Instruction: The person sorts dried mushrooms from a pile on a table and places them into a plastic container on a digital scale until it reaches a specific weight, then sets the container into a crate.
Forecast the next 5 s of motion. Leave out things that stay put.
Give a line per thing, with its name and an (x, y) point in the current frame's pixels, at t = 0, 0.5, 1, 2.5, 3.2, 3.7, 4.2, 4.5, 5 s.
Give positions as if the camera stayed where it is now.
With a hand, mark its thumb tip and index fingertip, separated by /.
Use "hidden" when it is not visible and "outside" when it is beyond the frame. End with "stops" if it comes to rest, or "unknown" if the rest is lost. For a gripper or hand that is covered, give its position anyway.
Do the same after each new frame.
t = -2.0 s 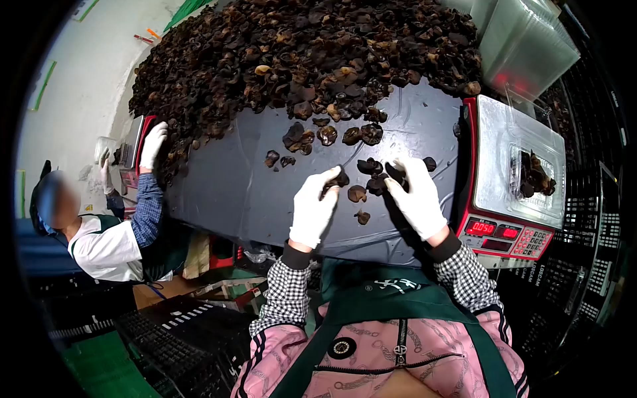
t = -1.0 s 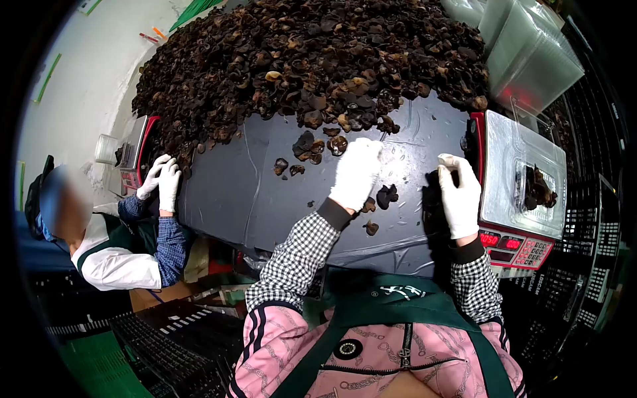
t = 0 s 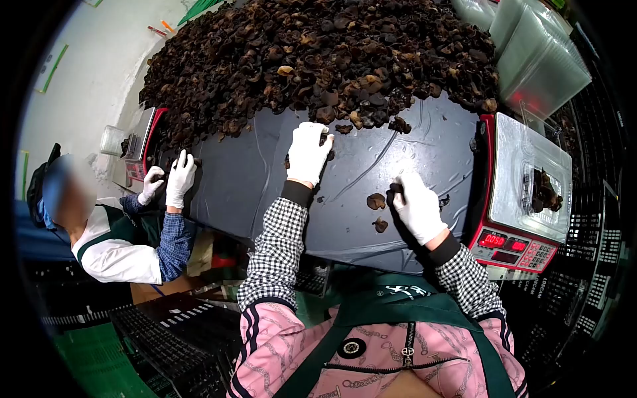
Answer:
handful of dried mushrooms: (396, 193) (441, 183) (434, 197) (571, 204) hidden hidden hidden hidden hidden
handful of dried mushrooms: (320, 142) (281, 159) (285, 158) (295, 147) (517, 149) (572, 209) (567, 202) hidden hidden
left hand: (332, 139)/(324, 128) (279, 155)/(279, 141) (289, 160)/(286, 154) (299, 146)/(295, 136) (513, 155)/(522, 132) (569, 207)/(583, 176) (547, 159)/(555, 143) (368, 149)/(378, 140) (391, 222)/(390, 218)
right hand: (397, 194)/(398, 183) (449, 171)/(427, 155) (435, 168)/(426, 169) (488, 198)/(492, 182) (595, 191)/(587, 171) (598, 196)/(583, 174) (592, 202)/(595, 187) (563, 241)/(553, 225) (426, 226)/(414, 222)

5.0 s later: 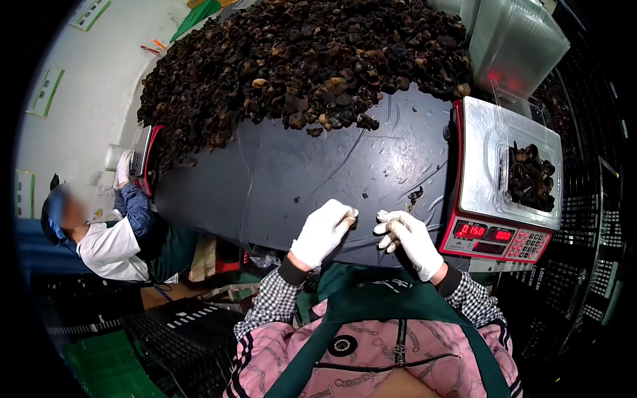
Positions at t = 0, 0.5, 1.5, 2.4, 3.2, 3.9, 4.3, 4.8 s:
handful of dried mushrooms: hidden hidden hidden (417, 205) (406, 224) (404, 214) (401, 220) (400, 225)
handful of dried mushrooms: hidden hidden hidden hidden (378, 109) (378, 115) (375, 109) (378, 125)
left hand: (352, 219)/(352, 214) (299, 178)/(299, 162) (361, 154)/(362, 142) (420, 205)/(429, 187) (358, 103)/(371, 89) (382, 126)/(386, 115) (379, 108)/(386, 106) (376, 128)/(383, 117)
right hand: (390, 221)/(380, 218) (389, 220)/(379, 219) (392, 222)/(381, 220) (443, 194)/(409, 186) (411, 209)/(397, 204) (410, 214)/(398, 197) (407, 221)/(394, 205) (408, 225)/(393, 210)

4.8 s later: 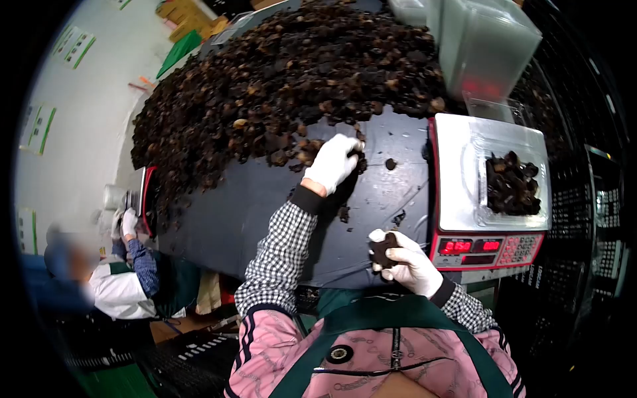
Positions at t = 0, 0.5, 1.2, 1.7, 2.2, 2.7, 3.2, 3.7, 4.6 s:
handful of dried mushrooms: (384, 251) (533, 201) (535, 193) hidden hidden hidden hidden hidden hidden
handful of dried mushrooms: (356, 154) (441, 158) (505, 150) (502, 147) hidden hidden hidden hidden hidden
left hand: (354, 158)/(359, 146) (452, 170)/(455, 146) (483, 173)/(506, 137) (502, 143)/(510, 133) (496, 152)/(500, 141) (498, 136)/(491, 128) (512, 120)/(509, 116) (414, 90)/(421, 87) (488, 151)/(489, 148)
right hand: (390, 251)/(375, 238) (537, 214)/(544, 181) (565, 178)/(567, 153) (543, 197)/(549, 189) (551, 197)/(555, 194) (536, 222)/(540, 210) (532, 200)/(535, 194) (562, 221)/(567, 206) (514, 178)/(520, 164)

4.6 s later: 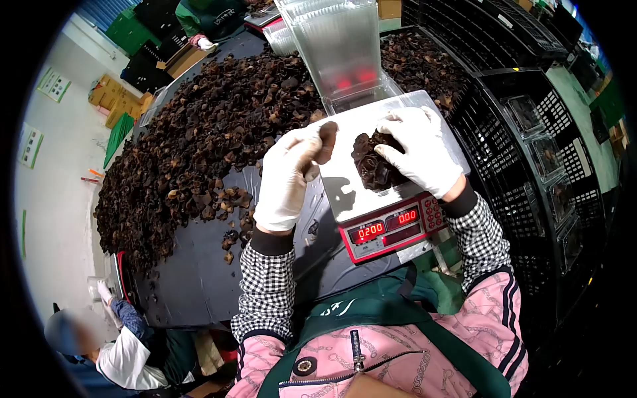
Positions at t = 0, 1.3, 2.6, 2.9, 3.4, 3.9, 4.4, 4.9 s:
dark dried mushroom pieces: (390, 144) (429, 177) (407, 250) (423, 232) (459, 218) (454, 222) (454, 228) (488, 229)
left hand: (314, 141)/(324, 137) (399, 158)/(400, 148) (383, 252)/(398, 231) (394, 181)/(409, 160) (379, 130)/(385, 116) (401, 147)/(406, 134) (441, 178)/(446, 163) (335, 120)/(341, 101)
right hand: (385, 147)/(385, 132) (465, 155)/(431, 159) (405, 217)/(379, 209) (421, 197)/(402, 194) (462, 188)/(448, 188) (458, 192)/(442, 191) (470, 198)/(436, 174) (502, 192)/(488, 187)

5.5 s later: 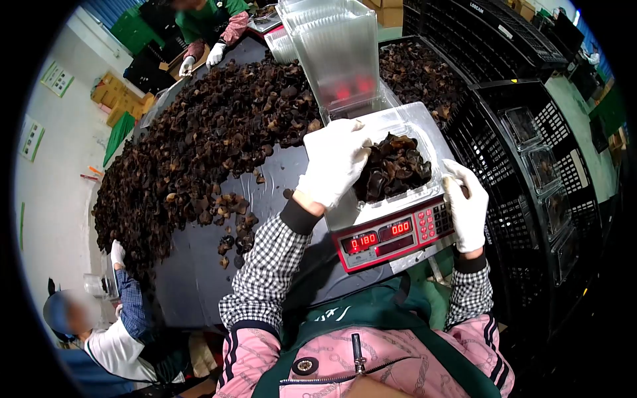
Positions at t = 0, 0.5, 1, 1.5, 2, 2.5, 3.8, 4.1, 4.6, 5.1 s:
clear plastic clamshell container: (391, 164) (391, 164) (386, 167) (387, 168) (386, 171) (423, 160) (501, 143) (511, 129) hidden hidden
dark dried mushroom pieces: (474, 220) (468, 201) hidden hidden hidden hidden hidden hidden hidden hidden
left hand: (366, 149)/(366, 141) (372, 127)/(377, 106) (340, 113)/(324, 109) (311, 103)/(333, 95) (345, 204)/(332, 175) (372, 206)/(354, 160) (276, 205)/(281, 196) (260, 220)/(266, 212) (188, 292)/(188, 283) (236, 248)/(230, 239)
right hand: (446, 178)/(448, 163) (469, 167)/(460, 160) (442, 184)/(438, 188) (452, 186)/(441, 183) (433, 199)/(429, 208) (483, 199)/(477, 200) (511, 145)/(514, 149) (524, 83)/(529, 93) (335, 29)/(324, 20) (330, 21)/(332, 17)

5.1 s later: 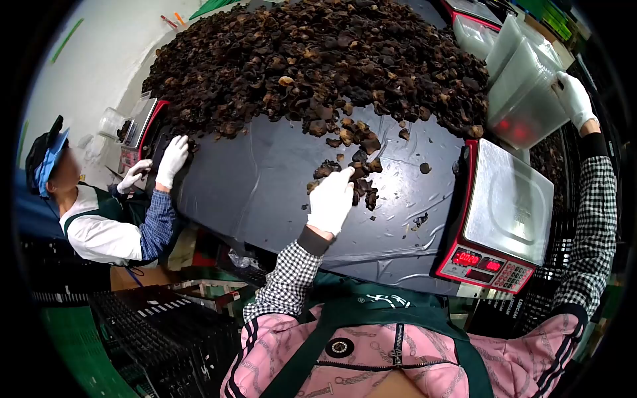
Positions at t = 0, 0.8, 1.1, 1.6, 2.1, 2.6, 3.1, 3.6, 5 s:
clear plastic clamshell container: (545, 88) (568, 110) (521, 209) (509, 219) (516, 215) stops
handful of dried mushrooms: (326, 173) (331, 165) (321, 185) (317, 190) (514, 228) stops
handful of dried mushrooms: hidden hidden hidden hidden hidden hidden (334, 169) (411, 234) (408, 243)
left hand: (351, 183)/(350, 170) (333, 168)/(336, 158) (321, 182)/(327, 173) (321, 190)/(320, 176) (417, 184)/(428, 167) (503, 209)/(522, 195) (334, 171)/(335, 155) (400, 179)/(405, 169) (315, 137)/(320, 120)
right hand: (555, 82)/(558, 80) (586, 161)/(588, 143) (522, 243)/(526, 227) (530, 224)/(533, 216) (558, 215)/(536, 198) (563, 222)/(552, 204) (426, 214)/(406, 207) (418, 225)/(408, 193) (411, 222)/(404, 222)

